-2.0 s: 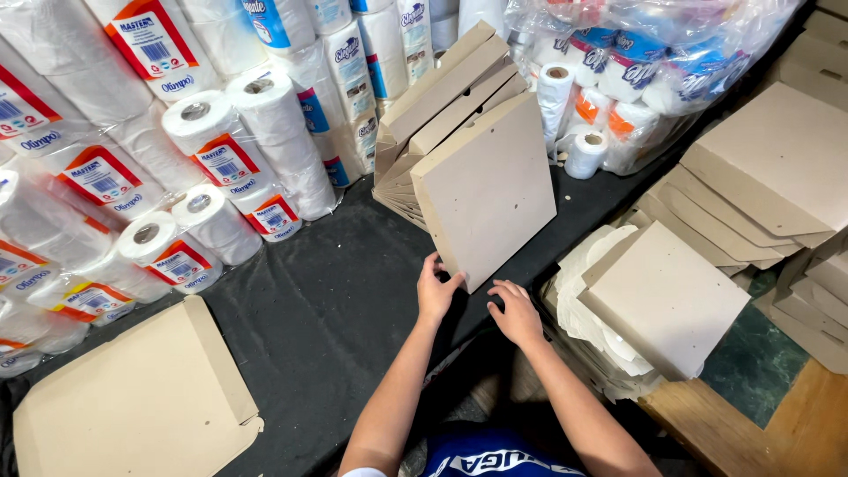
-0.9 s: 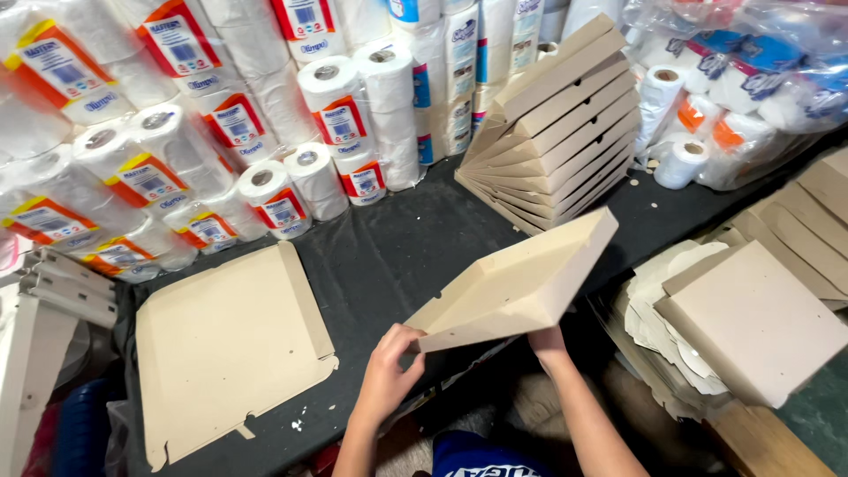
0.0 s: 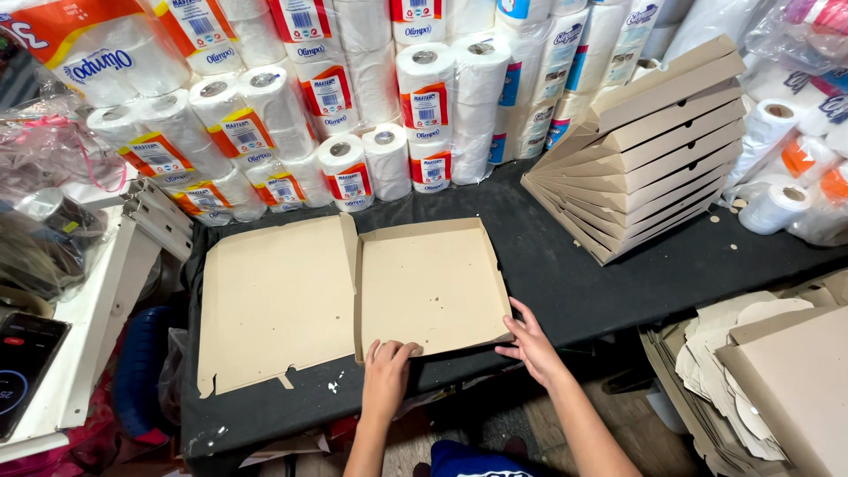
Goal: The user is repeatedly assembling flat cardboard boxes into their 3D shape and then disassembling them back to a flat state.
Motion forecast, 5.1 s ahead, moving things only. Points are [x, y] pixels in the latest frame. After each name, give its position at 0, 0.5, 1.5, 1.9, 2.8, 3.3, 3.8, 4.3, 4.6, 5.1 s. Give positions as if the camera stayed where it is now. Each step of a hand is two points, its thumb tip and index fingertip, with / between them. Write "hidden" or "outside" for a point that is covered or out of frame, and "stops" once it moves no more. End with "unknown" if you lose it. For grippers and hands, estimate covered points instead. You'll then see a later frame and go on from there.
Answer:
brown cardboard box tray: [431, 289] [433, 288] [433, 289] [450, 287] [461, 281] [450, 282] [441, 282] [452, 281] [460, 272] [419, 272]
left hand: [394, 361]/[415, 350] [484, 344]/[482, 344] [494, 340]/[489, 344] [480, 357]/[474, 346] [436, 361]/[442, 361] [472, 370]/[486, 360] [466, 365]/[473, 359] [428, 351]/[428, 339] [407, 346]/[403, 337] [388, 355]/[380, 356]
right hand: [505, 317]/[507, 298] [508, 327]/[508, 307] [513, 330]/[510, 314] [540, 309]/[532, 308] [504, 332]/[533, 310] [486, 350]/[511, 319] [478, 358]/[502, 317] [521, 337]/[526, 311] [535, 329]/[538, 302] [525, 306]/[521, 289]

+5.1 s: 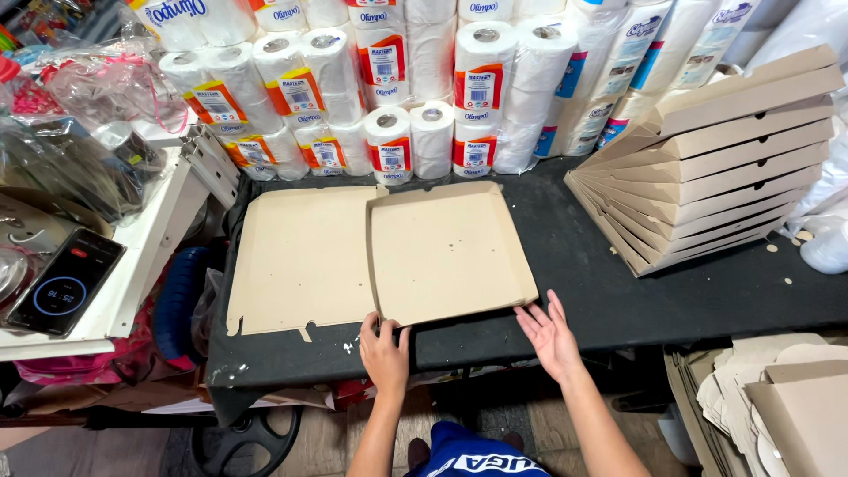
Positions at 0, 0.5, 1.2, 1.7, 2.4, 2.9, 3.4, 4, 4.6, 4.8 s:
brown cardboard box tray: [448, 254] [452, 262] [453, 265] [471, 268] [440, 261] [467, 262] [467, 264] [476, 276] [479, 265] [486, 261]
left hand: [405, 329]/[398, 330] [458, 346]/[444, 353] [481, 347]/[473, 348] [443, 334]/[439, 323] [429, 327]/[422, 328] [460, 349]/[467, 339] [443, 355]/[455, 356] [453, 349]/[446, 350] [417, 327]/[434, 313] [394, 334]/[398, 319]
right hand: [549, 305]/[548, 287] [479, 328]/[494, 305] [495, 327]/[514, 297] [538, 321]/[535, 298] [523, 321]/[508, 307] [493, 326]/[490, 315] [497, 324]/[497, 318] [523, 327]/[521, 313] [493, 326]/[480, 313] [472, 337]/[468, 314]

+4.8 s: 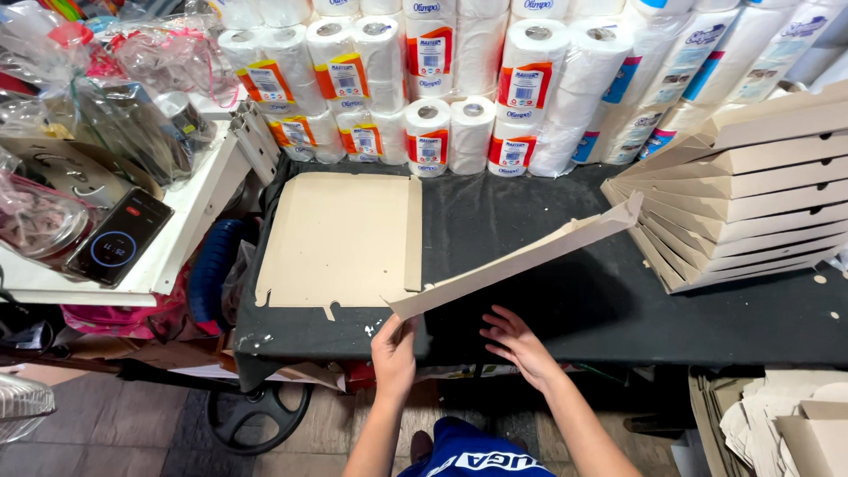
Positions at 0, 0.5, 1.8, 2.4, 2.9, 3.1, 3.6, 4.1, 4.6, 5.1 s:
brown cardboard box tray: [514, 258] [432, 217] [350, 240] [341, 241] stops
brown cardboard box tray: [775, 119] [775, 119] [775, 119] [775, 119] [775, 119] [775, 119] [775, 119] [775, 119] [775, 119] [839, 104]
left hand: [416, 320]/[422, 305] [351, 323]/[342, 363] [290, 300]/[268, 287] [313, 293]/[307, 279] [314, 294]/[308, 280] [318, 295]/[312, 281] [431, 316]/[433, 302] [553, 298]/[555, 289] [704, 193]/[704, 164] [716, 115]/[716, 117]
right hand: [492, 333]/[489, 309] [479, 322]/[475, 297] [407, 273]/[433, 247] [398, 276]/[404, 258] [405, 283]/[408, 266] [416, 296]/[415, 280] [463, 324]/[455, 312] [575, 331]/[566, 318] [667, 302]/[662, 289] [664, 314]/[657, 300]

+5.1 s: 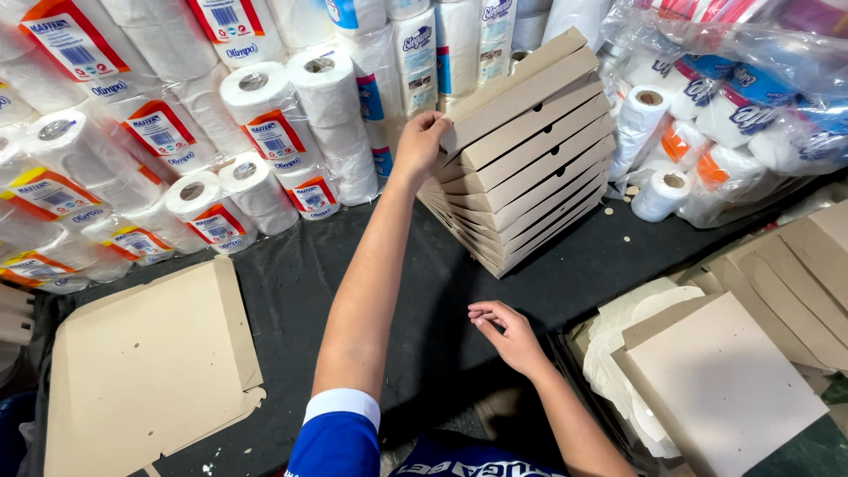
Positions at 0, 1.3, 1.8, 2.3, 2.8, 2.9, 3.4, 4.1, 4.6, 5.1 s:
brown cardboard box tray: [517, 90] [384, 227] [248, 342] [311, 331] [316, 329] [316, 329] [324, 329] [326, 316] [296, 324] [296, 324]
left hand: [448, 117]/[453, 117] [336, 383]/[341, 372] [315, 414]/[317, 400] [398, 378]/[403, 358] [395, 371]/[399, 369] [396, 370]/[400, 368] [396, 382]/[393, 374] [302, 419]/[306, 417] [341, 405]/[330, 402] [345, 390]/[338, 394]
right hand: [477, 320]/[468, 308] [424, 364]/[414, 349] [397, 383]/[388, 360] [407, 359]/[408, 333] [396, 369]/[407, 337] [396, 369]/[407, 339] [414, 357]/[413, 341] [415, 313]/[429, 298] [358, 369]/[366, 340] [354, 388]/[369, 347]

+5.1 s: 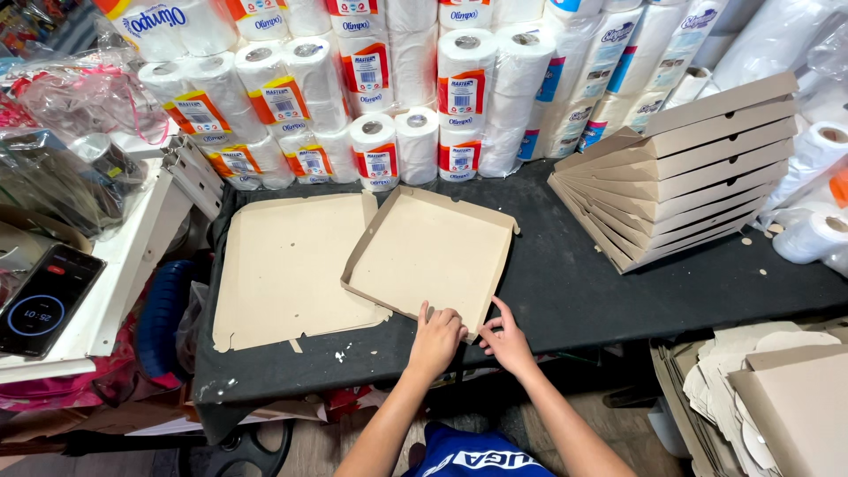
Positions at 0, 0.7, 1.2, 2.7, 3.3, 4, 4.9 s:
brown cardboard box tray: [432, 261] [446, 261] [430, 264] [428, 264] [453, 257] [481, 268] [489, 273]
left hand: [466, 328]/[456, 331] [413, 321]/[405, 317] [457, 330]/[447, 335] [474, 336]/[473, 336] [413, 330]/[414, 328] [460, 347]/[452, 349] [468, 356]/[474, 329]
right hand: [479, 327]/[494, 298] [525, 308]/[537, 288] [490, 326]/[511, 293] [489, 323]/[496, 306] [547, 292]/[533, 292] [495, 336]/[487, 328] [519, 327]/[517, 315]

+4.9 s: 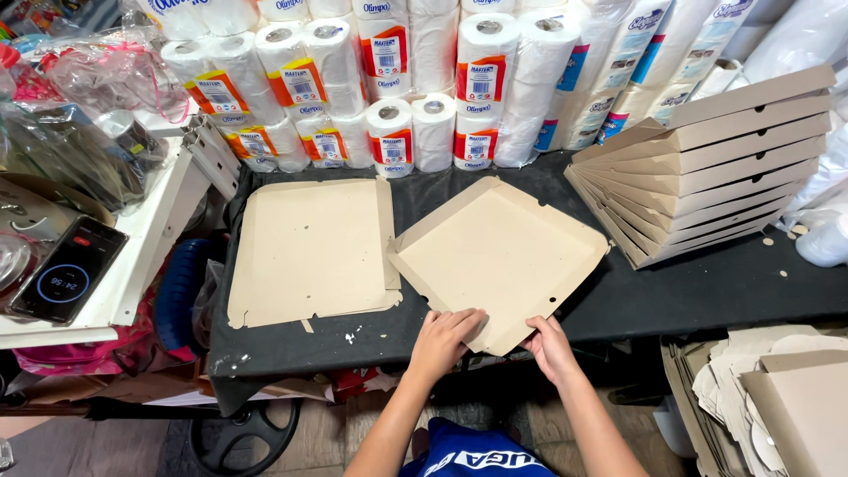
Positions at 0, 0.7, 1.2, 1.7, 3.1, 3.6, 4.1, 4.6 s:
brown cardboard box tray: [500, 262] [499, 247] [412, 212] [337, 255] [315, 250] stops
left hand: [476, 344]/[483, 318] [433, 302]/[434, 319] [299, 306]/[289, 293] [267, 324]/[240, 320] [290, 307]/[276, 292] [318, 308]/[307, 293] [472, 272]/[465, 249] [621, 191]/[611, 148]
right hand: [528, 319]/[526, 306] [490, 313]/[477, 308] [452, 324]/[450, 293] [413, 299]/[419, 278] [364, 291]/[366, 267] [391, 310]/[389, 288] [493, 284]/[495, 261] [626, 240]/[637, 222]

